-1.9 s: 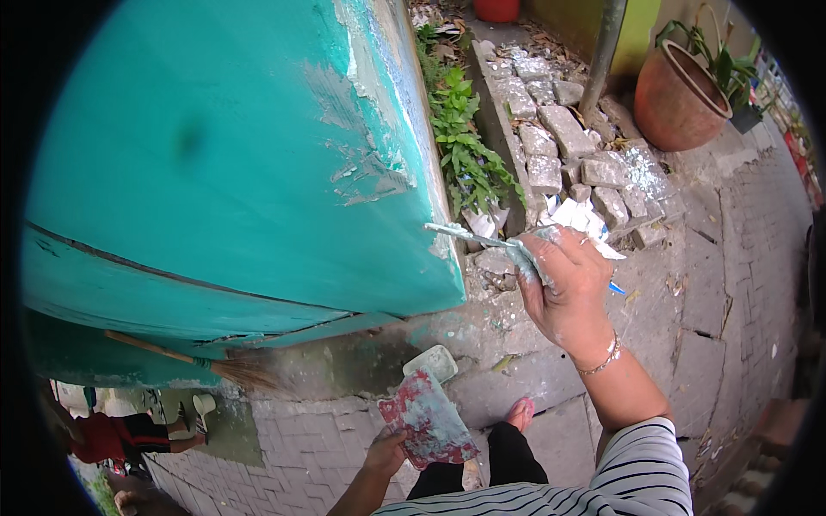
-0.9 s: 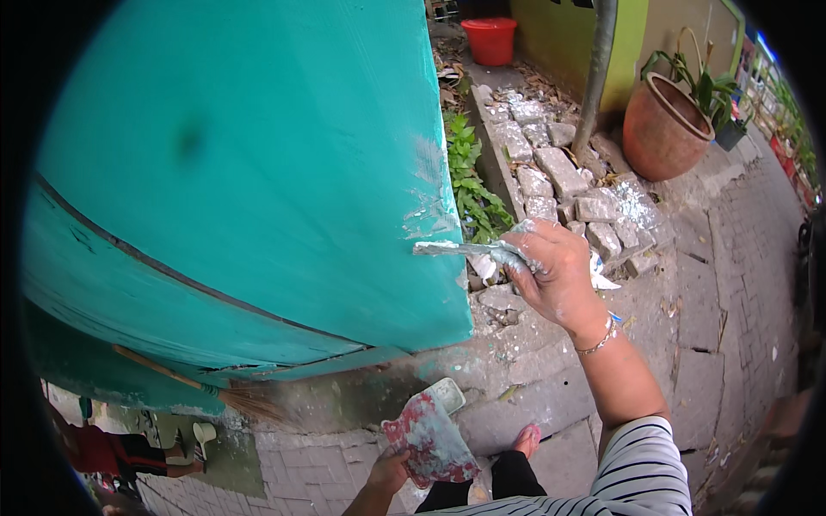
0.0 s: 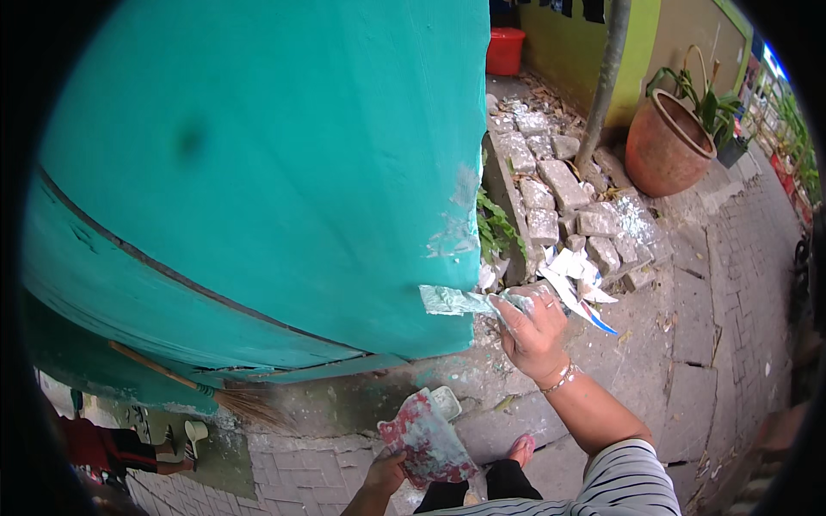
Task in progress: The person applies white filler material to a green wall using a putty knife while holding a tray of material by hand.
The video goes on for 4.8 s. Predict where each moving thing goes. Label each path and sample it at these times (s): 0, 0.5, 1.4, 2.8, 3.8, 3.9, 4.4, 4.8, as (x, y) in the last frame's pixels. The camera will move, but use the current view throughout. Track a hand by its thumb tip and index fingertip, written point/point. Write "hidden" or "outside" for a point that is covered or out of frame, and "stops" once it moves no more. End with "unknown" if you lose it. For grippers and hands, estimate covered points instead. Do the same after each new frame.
putty knife: (472, 303) (474, 264) (476, 200) (489, 260) (530, 233) (516, 292) (497, 169) (535, 212)
red filler-smeared tray: (427, 440) (430, 444) (430, 445) (423, 444) (455, 444) (453, 445) (448, 441) (449, 439)
left hand: (405, 453)/(409, 436) (409, 457)/(411, 439) (407, 457)/(409, 442) (401, 459)/(404, 442) (435, 458)/(434, 441) (433, 458)/(433, 440) (428, 456)/(428, 438) (428, 455)/(426, 436)
right hand: (504, 316)/(495, 298) (513, 274)/(500, 253) (529, 206)/(519, 178) (517, 274)/(506, 259) (549, 259)/(546, 254) (543, 303)/(542, 290) (548, 197)/(555, 169) (554, 235)/(544, 231)

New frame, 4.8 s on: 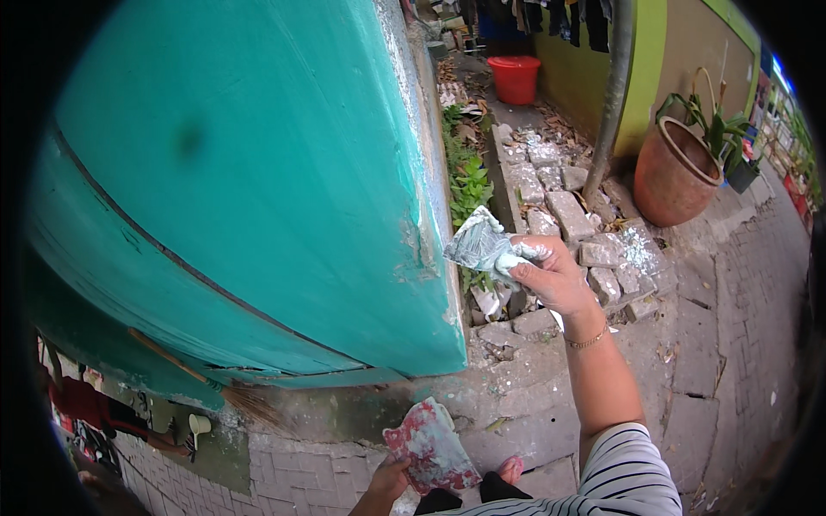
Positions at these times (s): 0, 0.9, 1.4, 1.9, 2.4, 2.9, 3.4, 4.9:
putty knife: (490, 249) (495, 219) (511, 281) (481, 257) (446, 257) (507, 236) (466, 179) (496, 306)
red filler-smeared tray: (431, 448) (435, 445) (424, 447) (421, 446) (417, 449) (428, 441) (425, 434) (402, 451)
left hand: (410, 459)/(412, 442) (412, 456)/(415, 440) (402, 458)/(406, 441) (398, 454)/(404, 440) (394, 457)/(400, 444) (406, 448)/(414, 436) (402, 441)/(408, 428) (377, 459)/(386, 446)
right hand: (506, 269)/(499, 265) (509, 233)/(502, 249) (518, 300)/(509, 314) (493, 272)/(496, 283) (453, 250)/(457, 255) (511, 247)/(505, 255) (476, 215)/(463, 169) (492, 344)/(513, 299)

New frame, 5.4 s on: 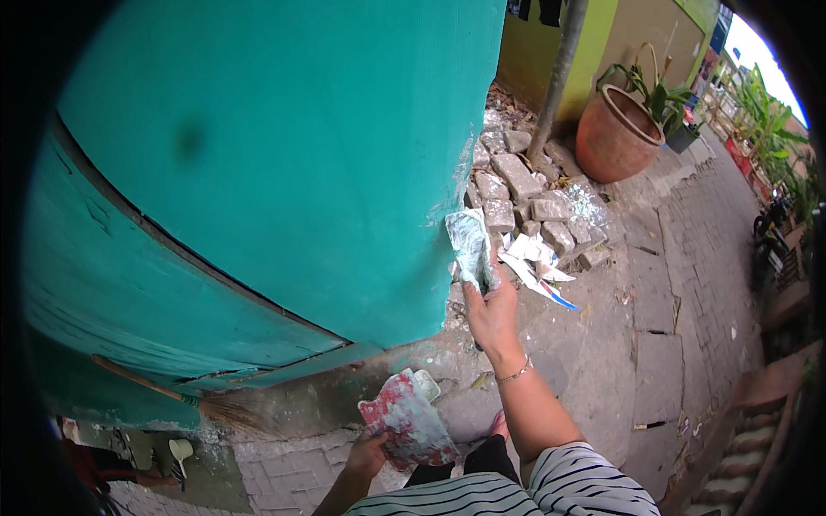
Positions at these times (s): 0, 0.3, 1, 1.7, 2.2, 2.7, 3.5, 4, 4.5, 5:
putty knife: (472, 253) (489, 273) (496, 267) (479, 287) (490, 246) (477, 239) (466, 228) (508, 214) (501, 232) (513, 245)
right hand: (470, 283)/(483, 241) (487, 299)/(492, 267) (496, 288)/(493, 271) (482, 274)/(477, 286) (484, 251)/(479, 231) (472, 257)/(477, 223) (456, 239)/(476, 203) (497, 224)/(496, 199) (500, 234)/(489, 244) (513, 272)/(512, 249)

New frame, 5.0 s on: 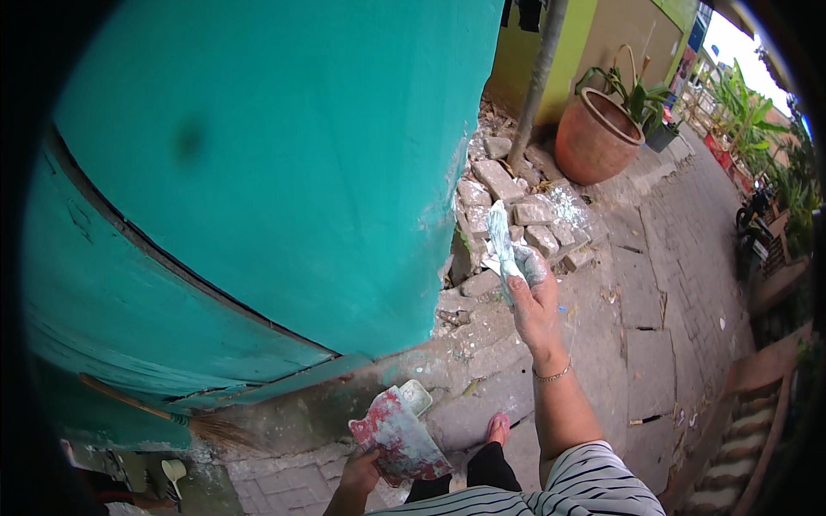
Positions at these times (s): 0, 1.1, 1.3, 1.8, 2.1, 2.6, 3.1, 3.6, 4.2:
putty knife: (503, 248) (496, 188) (489, 232) (428, 222) (481, 197) (467, 246) (483, 263) (507, 184) (485, 204)
red filler-smeared tray: (399, 439) (441, 422) (445, 421) (446, 427) (448, 427) (448, 426) (429, 425) (402, 426) (398, 436)
left hand: (380, 452)/(382, 436) (428, 442)/(420, 424) (430, 438)/(421, 420) (432, 444)/(424, 428) (434, 445)/(425, 429) (434, 444)/(425, 429) (415, 448)/(406, 429) (383, 451)/(375, 434) (377, 461)/(372, 442)
right hand: (506, 274)/(503, 251) (509, 206)/(507, 207) (512, 232)/(508, 228) (430, 213)/(444, 191) (480, 195)/(493, 191) (478, 244)/(488, 242) (503, 267)/(503, 260) (538, 198)/(530, 197) (515, 223)/(502, 210)

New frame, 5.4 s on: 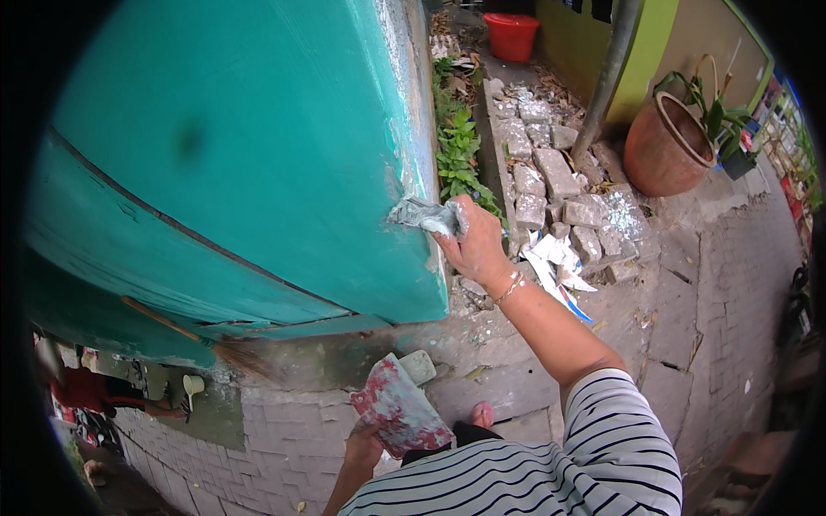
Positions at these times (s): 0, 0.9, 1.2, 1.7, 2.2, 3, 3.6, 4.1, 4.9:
putty knife: (427, 217) (422, 218) (438, 173) (390, 258) (404, 195) (441, 205) (469, 209) (435, 245) (456, 230)
left hand: (378, 422)/(379, 405) (385, 414)/(385, 395) (389, 415)/(389, 397) (386, 416)/(386, 397) (381, 418)/(381, 400) (377, 426)/(378, 410) (390, 412)/(393, 395) stops
right hand: (437, 229)/(452, 208) (446, 233)/(449, 214) (457, 196)/(467, 171) (427, 268)/(413, 249) (448, 201)/(430, 183) (447, 214)/(437, 213) (474, 218)/(467, 203) (447, 260)/(442, 235) (450, 232)/(440, 227)

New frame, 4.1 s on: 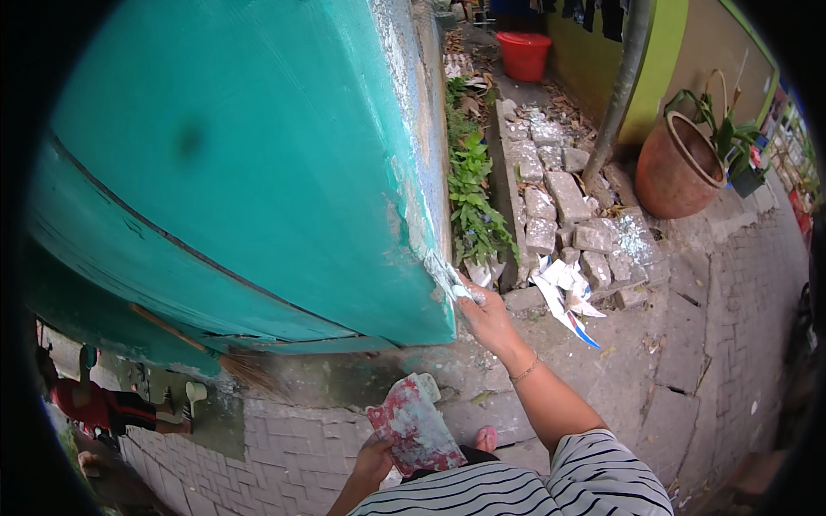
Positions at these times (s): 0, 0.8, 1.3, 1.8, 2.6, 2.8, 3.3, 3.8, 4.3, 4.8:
putty knife: (447, 277) (469, 263) (486, 274) (472, 317) (433, 396) (430, 397) (435, 387) (429, 389) (425, 392) (423, 395)
red filler-smeared tray: (416, 427) (418, 434) (403, 428) (390, 432) (410, 452) (414, 454) (423, 458) stops
pale rectangular plastic filler tub: (427, 386) (427, 386) (427, 386) (427, 386) (427, 386) (427, 386) (427, 386) (427, 386) (415, 400) (415, 401)
left hand: (393, 439)/(397, 423) (395, 444)/(399, 427) (379, 438)/(386, 423) (366, 438)/(375, 424) (394, 461)/(398, 452) (400, 463)/(403, 455) (408, 468)/(411, 460) stops
right hand: (459, 292)/(454, 267) (463, 266)/(453, 259) (487, 274)/(477, 261) (465, 351)/(469, 316) (443, 405)/(443, 397) (437, 403)/(438, 397) (433, 393)/(438, 390) (434, 392)/(435, 389) (430, 396)/(431, 397) (429, 397)/(432, 396)

